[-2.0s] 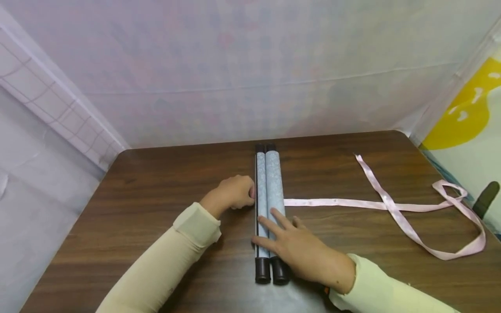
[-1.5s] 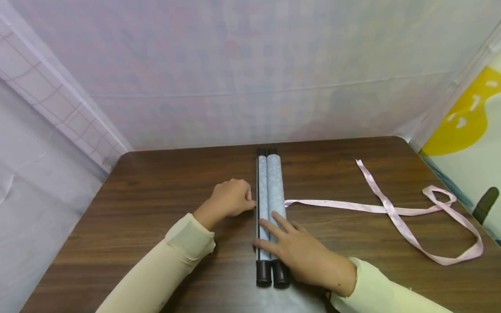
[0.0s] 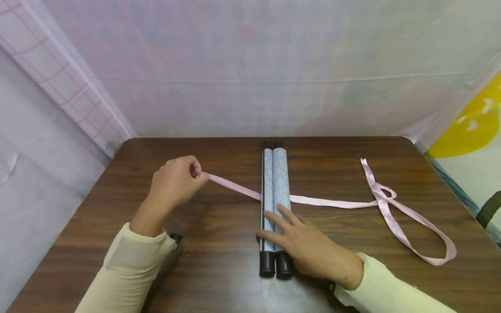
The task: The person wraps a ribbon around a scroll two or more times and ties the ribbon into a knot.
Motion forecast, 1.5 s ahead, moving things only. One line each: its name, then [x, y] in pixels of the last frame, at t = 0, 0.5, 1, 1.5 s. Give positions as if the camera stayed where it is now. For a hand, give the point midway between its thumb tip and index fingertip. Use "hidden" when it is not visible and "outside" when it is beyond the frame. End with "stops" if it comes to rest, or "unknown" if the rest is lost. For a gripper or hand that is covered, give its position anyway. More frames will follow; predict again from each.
left hand: [200, 176] [187, 173] [232, 187] [256, 196]

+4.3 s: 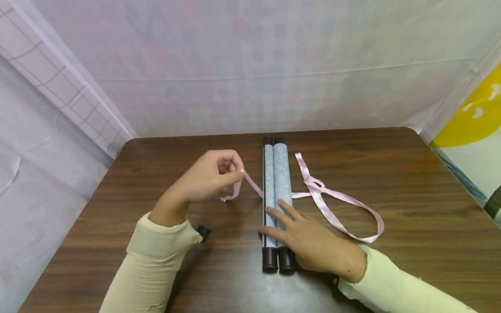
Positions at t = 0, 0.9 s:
left hand: [242, 176] [228, 165]

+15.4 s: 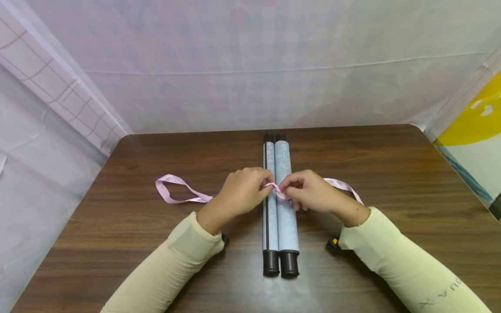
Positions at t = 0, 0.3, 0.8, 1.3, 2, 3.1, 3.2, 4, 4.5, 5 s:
left hand: [271, 186] [271, 187] [271, 186] [271, 186] [270, 186] [270, 186] [269, 186] [260, 184] [248, 186] [240, 187]
right hand: [280, 192] [279, 194] [279, 196] [279, 198] [283, 186] [293, 176] [293, 177] [316, 185] [332, 179] [349, 177]

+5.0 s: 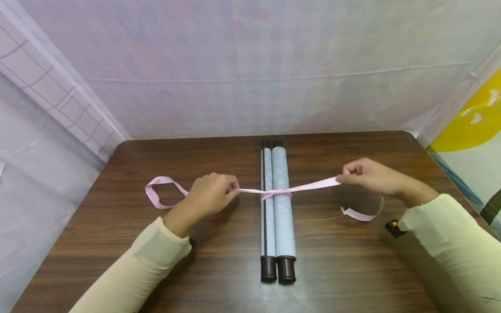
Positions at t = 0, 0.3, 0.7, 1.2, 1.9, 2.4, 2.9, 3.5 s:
left hand: [237, 192] [235, 194] [232, 199] [237, 197] [251, 193] [251, 196] [246, 198] unknown
right hand: [344, 182] [348, 184] [345, 190] [335, 189] [334, 190] [364, 211] [358, 212] unknown

